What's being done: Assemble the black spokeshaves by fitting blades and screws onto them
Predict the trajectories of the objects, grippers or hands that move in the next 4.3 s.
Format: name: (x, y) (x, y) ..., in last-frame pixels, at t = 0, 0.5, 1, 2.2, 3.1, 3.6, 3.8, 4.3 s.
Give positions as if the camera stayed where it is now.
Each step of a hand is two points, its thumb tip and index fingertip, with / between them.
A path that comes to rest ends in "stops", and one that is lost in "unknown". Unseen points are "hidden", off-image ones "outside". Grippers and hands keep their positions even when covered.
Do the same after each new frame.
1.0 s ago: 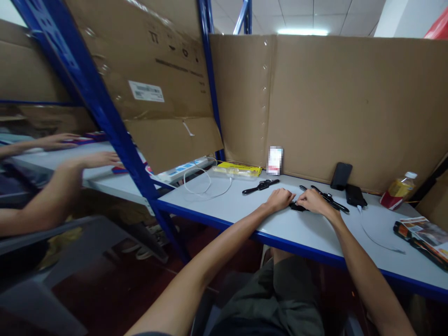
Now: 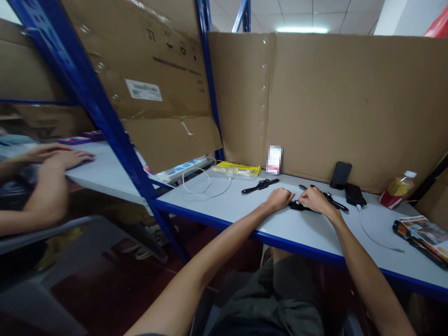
right hand: (301, 199)/(301, 205) (303, 199)/(297, 201) (308, 212)/(299, 206) (306, 210)/(300, 206) (304, 206)/(299, 203) (297, 202)/(298, 202) stops

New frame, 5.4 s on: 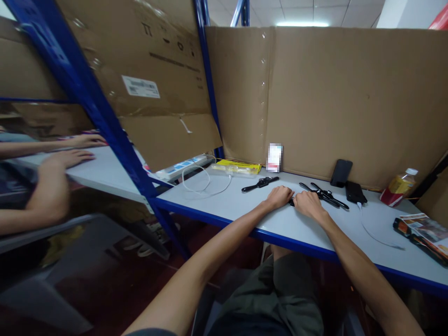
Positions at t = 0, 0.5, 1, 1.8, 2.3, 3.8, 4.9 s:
black spokeshave: (293, 202) (293, 202) (304, 197) (312, 193) (311, 193) (317, 194) (317, 194)
black spokeshave: (261, 184) (261, 184) (261, 185) (290, 198) (290, 201) stops
left hand: (293, 193)/(288, 199) (293, 193)/(288, 199) (274, 184)/(273, 177) (299, 206)/(305, 201) (285, 184)/(282, 182) (293, 193)/(287, 200) (290, 192)/(285, 197)
right hand: (296, 197)/(299, 202) (296, 197)/(299, 202) (307, 193)/(310, 197) (313, 191)/(314, 194) (313, 192)/(314, 194) (295, 196)/(294, 193) (304, 192)/(299, 191)

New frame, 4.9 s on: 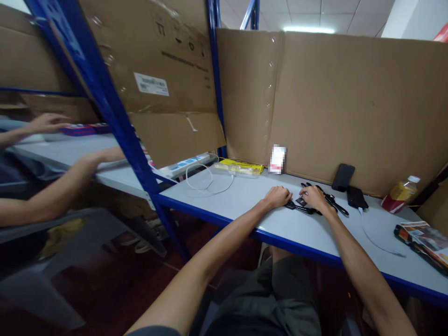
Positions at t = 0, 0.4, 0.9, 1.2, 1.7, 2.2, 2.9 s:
flat steel blade: (300, 201) (301, 202) (303, 203) (304, 197) (294, 201) (293, 205) (292, 207)
left hand: (292, 194)/(286, 199) (292, 194)/(285, 200) (293, 195)/(287, 200) (291, 191)/(286, 196) (289, 189)/(283, 196) (286, 186)/(283, 195) (285, 202)/(278, 208)
right hand: (305, 194)/(300, 194) (309, 203)/(299, 198) (304, 208)/(304, 201) (304, 201)/(304, 196) (295, 200)/(294, 200) (294, 201)/(290, 202) (292, 204)/(293, 207)

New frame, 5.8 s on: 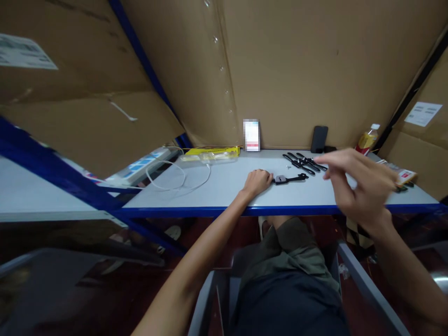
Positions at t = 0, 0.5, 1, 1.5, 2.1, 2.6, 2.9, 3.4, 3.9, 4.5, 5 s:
black cap plate: (302, 175) (302, 175) (302, 175) (300, 173) (281, 177) stops
small metal screw: (289, 167) (289, 167) (289, 167) (289, 167) (289, 167) (289, 167) (288, 167) (289, 169) (281, 172) stops
right hand: (326, 159)/(312, 158) (303, 169)/(302, 170) (304, 171)/(306, 171) (301, 174)/(302, 172) (280, 176)/(280, 177) (295, 163)/(288, 160) (291, 166)/(286, 168) (292, 170)/(289, 172) (281, 172)/(280, 173) stops

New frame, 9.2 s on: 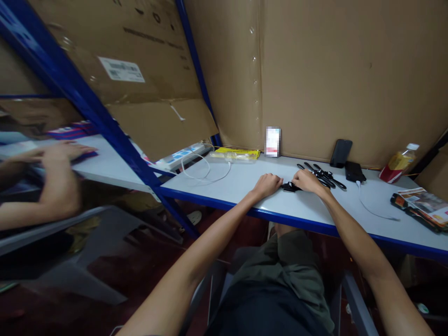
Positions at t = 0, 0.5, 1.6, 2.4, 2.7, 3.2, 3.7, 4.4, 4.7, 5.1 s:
left hand: (282, 180)/(276, 186) (280, 182)/(283, 183) (286, 189)/(289, 183) stops
right hand: (295, 181)/(295, 187) (301, 191)/(294, 187) (301, 190)/(293, 186) (301, 181)/(292, 183) (299, 182)/(288, 182) (299, 182)/(289, 183) (296, 182)/(287, 181) (289, 181)/(292, 182) (291, 180)/(293, 184) (294, 180)/(289, 180)

